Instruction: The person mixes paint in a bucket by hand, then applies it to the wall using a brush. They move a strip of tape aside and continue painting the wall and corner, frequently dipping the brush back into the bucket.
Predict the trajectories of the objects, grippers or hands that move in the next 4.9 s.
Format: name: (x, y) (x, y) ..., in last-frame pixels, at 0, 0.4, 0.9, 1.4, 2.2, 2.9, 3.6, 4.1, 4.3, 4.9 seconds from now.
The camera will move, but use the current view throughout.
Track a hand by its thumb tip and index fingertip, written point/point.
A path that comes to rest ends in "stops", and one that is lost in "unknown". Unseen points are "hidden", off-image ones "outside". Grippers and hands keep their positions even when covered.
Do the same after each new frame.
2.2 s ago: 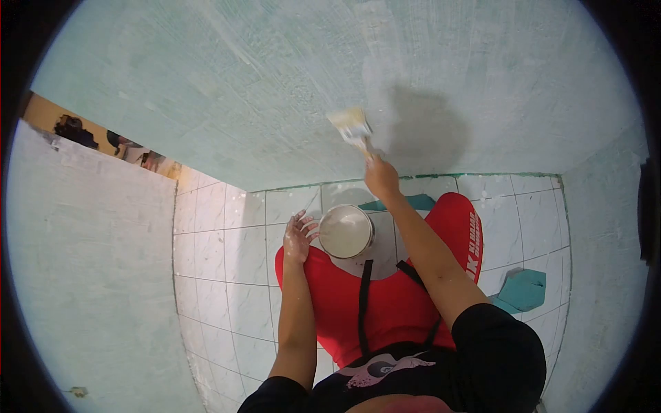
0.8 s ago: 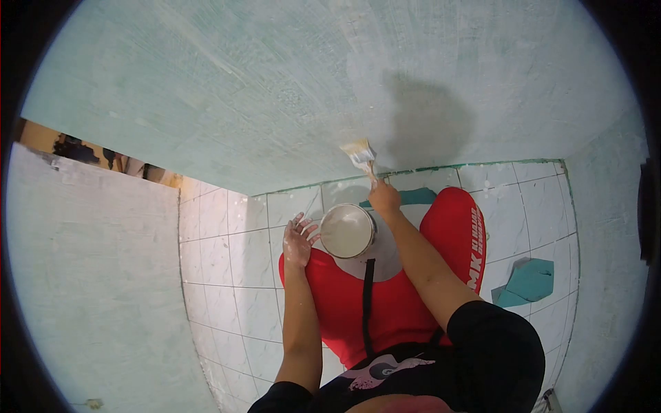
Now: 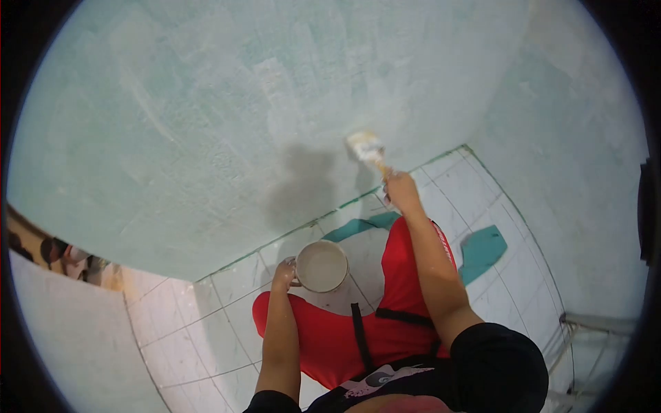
wooden-handled paintbrush: (371, 154) (483, 161) (521, 198) (498, 169) (472, 177) (454, 186) (451, 189) (455, 187) (458, 180) (472, 124)
white paint bucket: (321, 266) (370, 245) (416, 212) (442, 190) (446, 193) stops
left hand: (299, 262)/(297, 259) (350, 242)/(350, 236) (396, 216)/(392, 210) (431, 199)/(424, 193) (408, 187)/(404, 195) (411, 165)/(413, 177) (388, 185)/(386, 190) (373, 167)/(369, 176) (375, 170)/(374, 177) (386, 176)/(384, 178)
right hand: (386, 173)/(384, 186) (492, 186)/(480, 199) (522, 219)/(511, 228) (499, 183)/(494, 190) (483, 177)/(488, 181) (467, 179)/(468, 179) (450, 183)/(445, 181) (452, 174)/(444, 172) (459, 167)/(454, 165) (489, 129)/(487, 134)

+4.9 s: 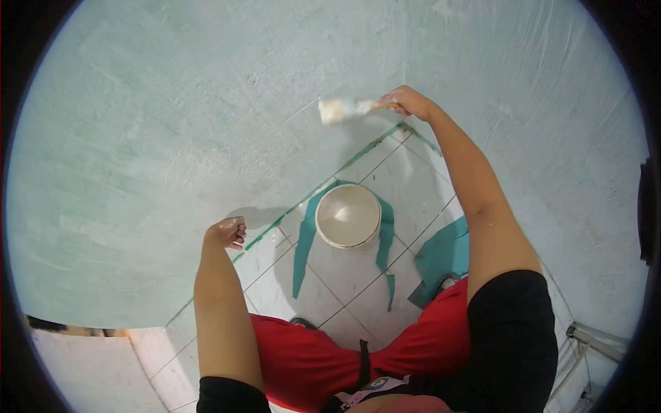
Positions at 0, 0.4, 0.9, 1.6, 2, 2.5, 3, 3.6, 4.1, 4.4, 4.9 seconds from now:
wooden-handled paintbrush: (351, 108) (408, 29) (413, 106) outside (407, 104) (398, 26) (402, 67) (400, 79) (395, 6) (377, 118) (351, 106)
left hand: (246, 224)/(240, 230) (249, 227)/(245, 233) (255, 220)/(256, 228) (255, 227)/(259, 227) (251, 223)/(255, 224) (251, 222)/(256, 223) (256, 218)/(260, 221) (251, 220)/(255, 223) (262, 215)/(264, 219) (253, 218)/(256, 222) (256, 213)/(261, 212)
right hand: (384, 106)/(386, 113) (423, 53)/(421, 67) (424, 103)/(435, 107) outside/(421, 15) (415, 105)/(424, 115) (419, 37)/(434, 49) (405, 86)/(407, 99) (391, 79)/(395, 92) (392, 31)/(398, 38) (399, 134)/(400, 132) (376, 99)/(371, 92)

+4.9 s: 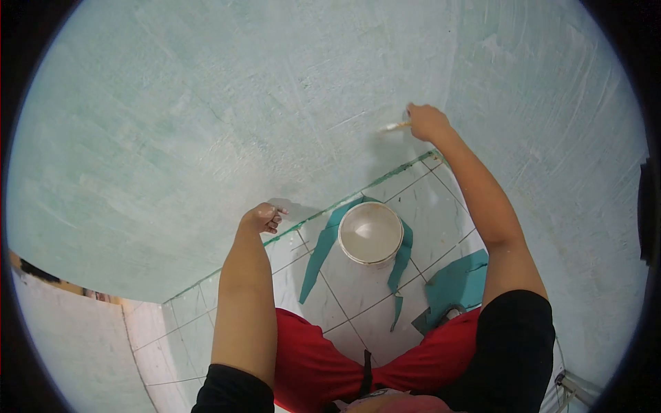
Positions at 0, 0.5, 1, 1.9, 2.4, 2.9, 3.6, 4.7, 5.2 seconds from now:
wooden-handled paintbrush: (393, 127) (331, 41) (374, 185) (310, 174) (246, 158) (272, 202) (246, 101) (300, 43) (326, 137)
left hand: (281, 214)/(286, 213) (283, 202)/(283, 214) (276, 204)/(275, 203) (273, 245)/(283, 245) (272, 248)/(285, 245) (246, 252)/(253, 259) (330, 281)/(331, 280) (340, 268)/(338, 266) (338, 266)/(337, 264)
right hand: (418, 125)/(414, 116) (361, 96)/(361, 75) (394, 191)/(385, 177) (345, 187)/(334, 179) (279, 170)/(279, 159) (300, 216)/(290, 210) (287, 132)/(290, 124) (332, 86)/(334, 70) (348, 153)/(341, 134)

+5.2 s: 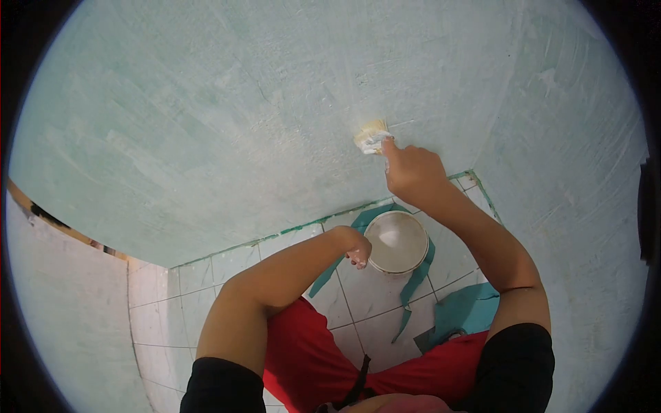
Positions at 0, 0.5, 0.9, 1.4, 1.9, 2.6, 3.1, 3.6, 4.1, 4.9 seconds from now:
wooden-handled paintbrush: (376, 140) (360, 99) (343, 93) (345, 110) (371, 46) (399, 175) (448, 36) (425, 174) (453, 165) (448, 162)
right hand: (396, 161)/(391, 140) (387, 138)/(390, 114) (380, 130)/(384, 103) (384, 138)/(384, 116) (405, 94)/(409, 72) (420, 182)/(418, 172) (466, 90)/(471, 73) (449, 194)/(449, 184) (471, 175)/(472, 169) (456, 185)/(461, 180)

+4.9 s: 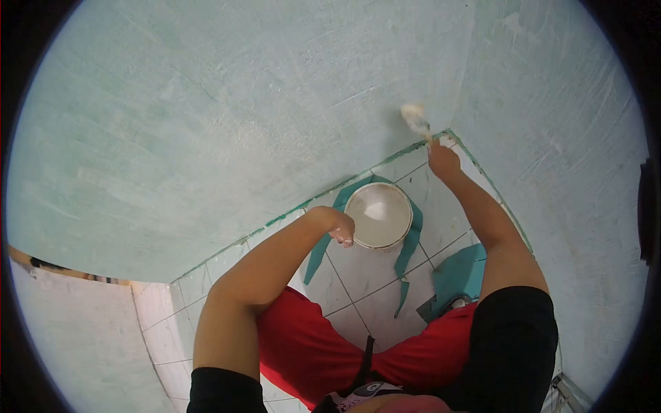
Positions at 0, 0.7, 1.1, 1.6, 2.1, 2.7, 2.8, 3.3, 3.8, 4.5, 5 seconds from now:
wooden-handled paintbrush: (419, 124) (397, 118) (386, 12) (387, 153) (337, 129) (337, 118) (355, 139) (367, 155) (374, 215) (380, 232) (362, 216)
left hand: (344, 247)/(339, 243) (348, 245)/(343, 240) (349, 244)/(343, 239) (343, 246)/(335, 241) (348, 243)/(339, 238) (345, 246)/(340, 243) (343, 246)/(337, 244) (346, 239)/(335, 236) (307, 220)/(302, 223) (312, 219)/(308, 220) (316, 219)/(308, 218)
right hand: (433, 147)/(437, 140) (416, 114)/(413, 106) (384, 41)/(389, 24) (408, 170)/(406, 159) (359, 125)/(363, 119) (372, 140)/(374, 134) (388, 152)/(387, 146) (389, 144)/(392, 137) (379, 207)/(378, 205) (380, 224)/(380, 221) (374, 221)/(375, 220)

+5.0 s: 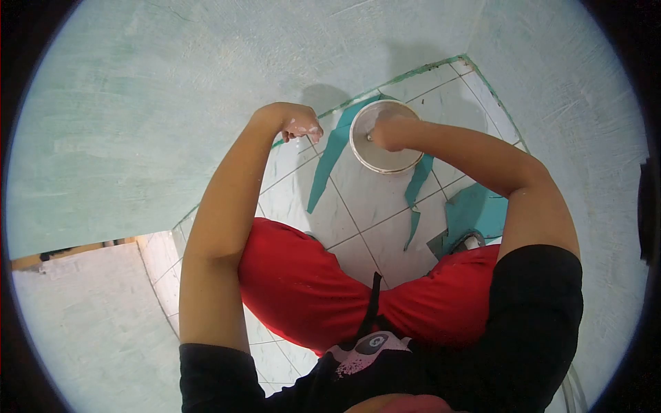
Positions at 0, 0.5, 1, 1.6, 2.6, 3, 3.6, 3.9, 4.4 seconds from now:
wooden-handled paintbrush: (370, 136) (395, 156) (384, 135) (366, 139) (374, 152) (373, 162) (388, 151) (378, 163) (381, 162)
right hand: (384, 142)/(385, 141) (400, 143)/(404, 140) (374, 118)/(382, 115) (368, 120)/(375, 123) (381, 138)/(384, 138) (373, 147)/(373, 143) (380, 143)/(376, 141) (378, 149)/(378, 148) (378, 151)/(377, 150)

